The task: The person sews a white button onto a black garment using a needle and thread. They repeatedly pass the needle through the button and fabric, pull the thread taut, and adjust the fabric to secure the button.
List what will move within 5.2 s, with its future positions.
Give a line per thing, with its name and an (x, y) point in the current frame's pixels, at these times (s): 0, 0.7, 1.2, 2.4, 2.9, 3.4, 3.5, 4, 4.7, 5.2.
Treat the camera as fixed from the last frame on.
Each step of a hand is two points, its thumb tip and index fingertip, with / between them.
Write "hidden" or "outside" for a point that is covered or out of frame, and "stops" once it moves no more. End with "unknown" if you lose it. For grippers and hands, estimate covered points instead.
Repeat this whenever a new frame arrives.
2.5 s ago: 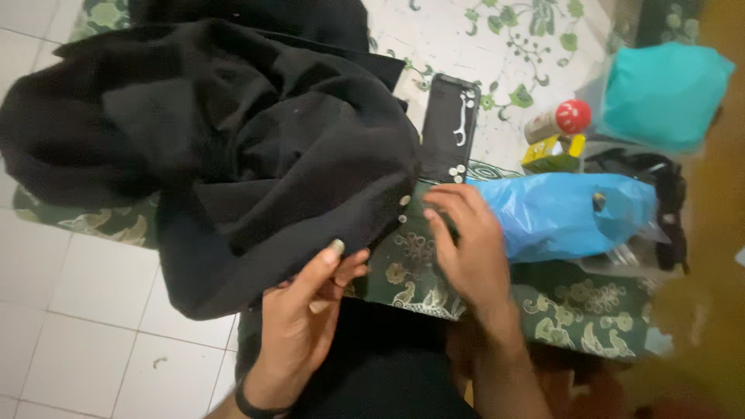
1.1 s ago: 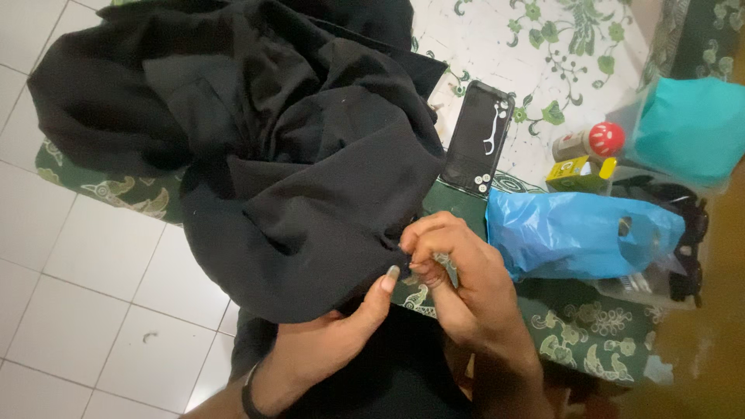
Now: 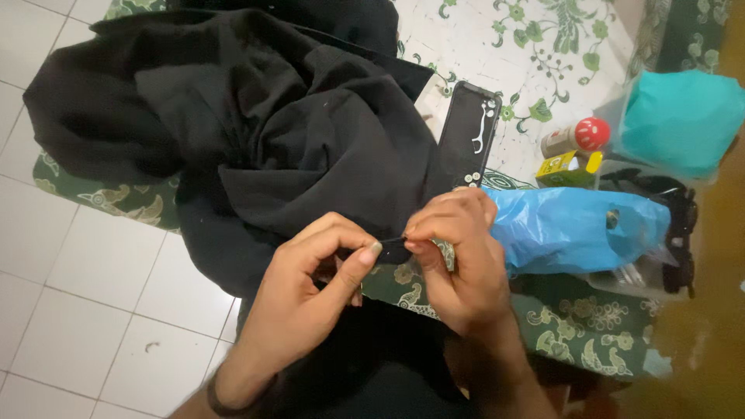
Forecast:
black garment: (256, 149) (252, 145) (247, 147) (243, 148) (241, 148) (241, 149) (240, 146) (246, 147) (263, 148) (265, 148)
left hand: (375, 251)/(382, 254) (376, 254)/(374, 255) (377, 253)/(375, 260) (370, 248)/(364, 259) (370, 249)/(361, 258) (367, 247)/(360, 258) (365, 248)/(361, 257) (374, 260)/(370, 261) (360, 217)/(356, 224) (365, 221)/(362, 230)
right hand: (402, 236)/(415, 231) (392, 253)/(389, 259) (392, 254)/(406, 257) (390, 255)/(396, 252) (390, 264)/(389, 243) (391, 262)/(398, 255) (384, 266)/(395, 257) (394, 263)/(393, 259) (440, 223)/(443, 215) (435, 225)/(440, 222)

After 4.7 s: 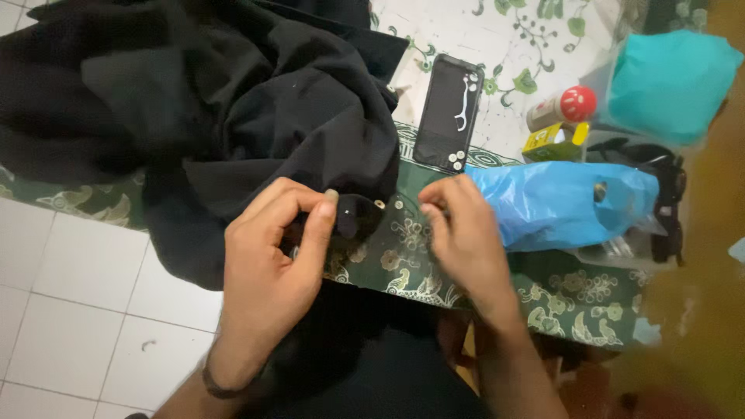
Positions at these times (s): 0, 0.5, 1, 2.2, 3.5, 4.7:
black garment: (219, 134) (221, 134) (218, 128) (205, 136) (198, 139) (194, 141)
sewing needle with black thread: hidden hidden (372, 243) (370, 253) (362, 258) (366, 253)
left hand: (332, 204)/(328, 211) (337, 207)/(335, 217) (341, 225)/(349, 240) (341, 234)/(347, 243) (341, 235)/(345, 243) (339, 238)/(338, 243)
right hand: (421, 205)/(424, 197) (417, 207)/(422, 205) (377, 259)/(375, 248) (375, 264)/(373, 261) (363, 271)/(364, 269) (368, 264)/(369, 262)

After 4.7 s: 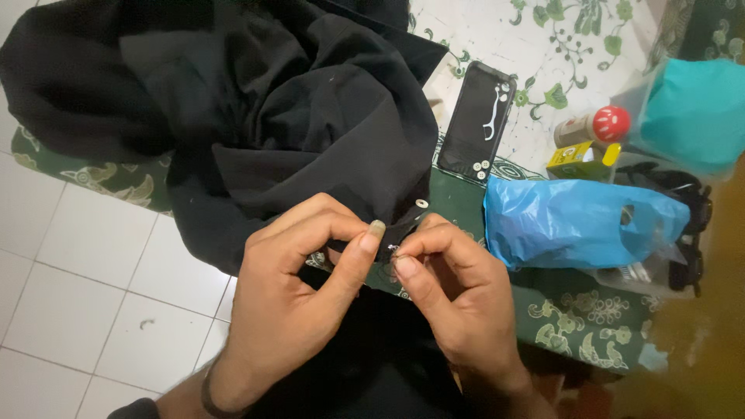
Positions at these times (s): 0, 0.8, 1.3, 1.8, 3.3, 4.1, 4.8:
black garment: (244, 125) (239, 124) (236, 123) (232, 123) stops
sewing needle with black thread: (396, 255) (390, 247) (392, 250) (395, 253) (390, 266) (394, 276) (395, 274)
left hand: (378, 238)/(374, 242) (377, 242)/(376, 242) (370, 231)/(368, 236) (371, 238)/(369, 240) (372, 246)/(371, 245) (371, 258)/(372, 252) (371, 258)/(373, 252)
right hand: (397, 266)/(398, 264) (388, 249)/(405, 243) (419, 270)/(431, 281) (388, 256)/(400, 249) (388, 273)/(396, 273) (396, 285)/(396, 279) (397, 281)/(398, 277)

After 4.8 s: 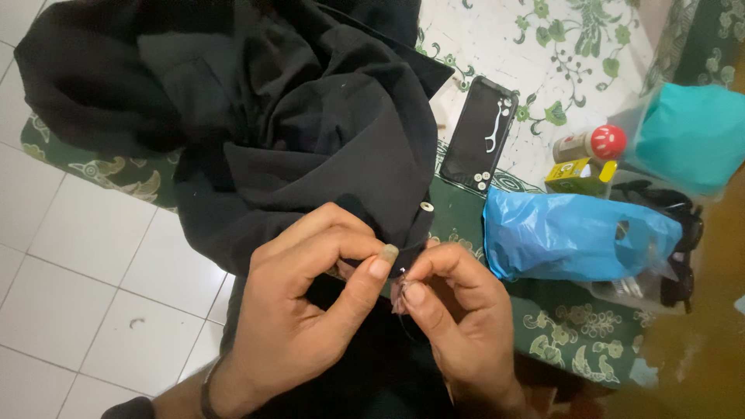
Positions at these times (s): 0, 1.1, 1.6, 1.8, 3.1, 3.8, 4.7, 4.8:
black garment: (254, 128) (252, 128) (252, 130) (247, 129) (248, 131) (250, 135) (269, 132) (269, 132)
sewing needle with black thread: (404, 279) (405, 284) (432, 270) (443, 264) (412, 296) (416, 258) (473, 244) (476, 238)
left hand: (386, 263)/(387, 256) (383, 264)/(387, 258) (381, 262)/(381, 258) (382, 266)/(383, 259) (380, 263)/(371, 266) (380, 263)/(374, 267) (322, 210)/(318, 191) (325, 210)/(322, 189)
right hand: (405, 286)/(406, 283) (410, 291)/(408, 281) (405, 292)/(410, 293) (409, 288)/(414, 282) (407, 287)/(422, 295) (395, 277)/(414, 273) (475, 242)/(492, 219) (476, 242)/(483, 230)

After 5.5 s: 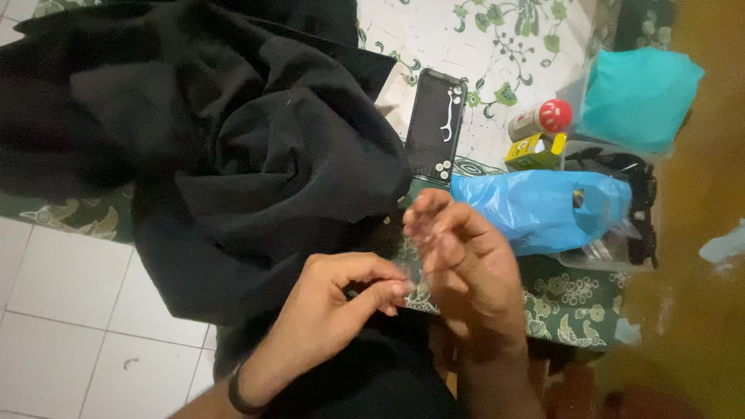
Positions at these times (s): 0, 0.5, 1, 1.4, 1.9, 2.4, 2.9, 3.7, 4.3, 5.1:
black garment: (221, 151) (221, 151) (221, 151) (221, 151) (206, 151) (198, 150) (199, 154) (208, 156) (196, 167) (188, 170)
small white button: hidden hidden hidden hidden hidden hidden hidden hidden (379, 298) (338, 291)
left hand: (400, 288)/(408, 289) (304, 233)/(316, 239) (286, 206)/(293, 208) (360, 338)/(349, 328) (327, 276)/(309, 257) (308, 249)/(296, 245) (351, 302)/(354, 275) (300, 295)/(318, 288) (278, 321)/(247, 256) (314, 323)/(307, 299)
right hand: (447, 238)/(439, 235) (434, 267)/(421, 253) (473, 297)/(449, 269) (442, 212)/(436, 196) (383, 218)/(388, 212) (370, 240)/(366, 258) (367, 233)/(348, 236) (416, 258)/(404, 251) (382, 292)/(401, 282) (344, 301)/(360, 282)

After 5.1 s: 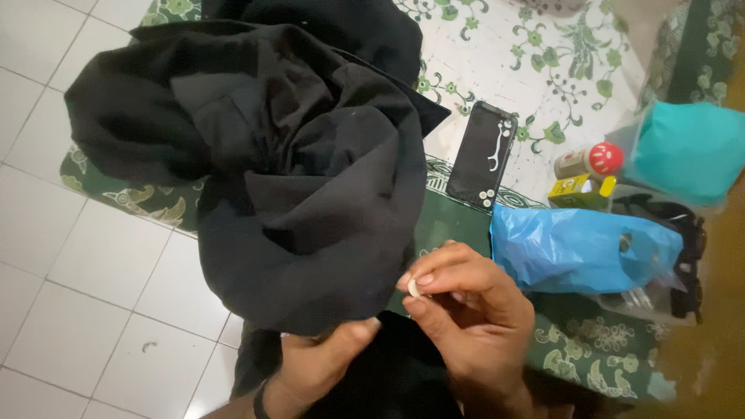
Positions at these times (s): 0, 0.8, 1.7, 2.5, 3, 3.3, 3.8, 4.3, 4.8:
black garment: (274, 172) (273, 178) (265, 178) (270, 180) (278, 162) (287, 161) (293, 160) (298, 159) (303, 163)
small white button: (413, 287) (400, 295) (402, 295) (390, 294) (379, 275) (385, 271) (378, 261) (372, 258) (369, 257)
left hand: (363, 324)/(360, 301) (359, 312)/(342, 280) (365, 304)/(364, 273) (375, 299)/(373, 278) (370, 278)/(372, 269) (375, 273)/(391, 276) (370, 261)/(385, 259) (362, 265)/(369, 264) (360, 261)/(362, 286)
right hand: (407, 302)/(427, 285) (395, 302)/(420, 292) (394, 311)/(412, 286) (468, 267)/(467, 228) (452, 278)/(466, 236) (454, 276)/(477, 241) (449, 288)/(492, 248) (438, 251)/(440, 215) (469, 250)/(456, 234)

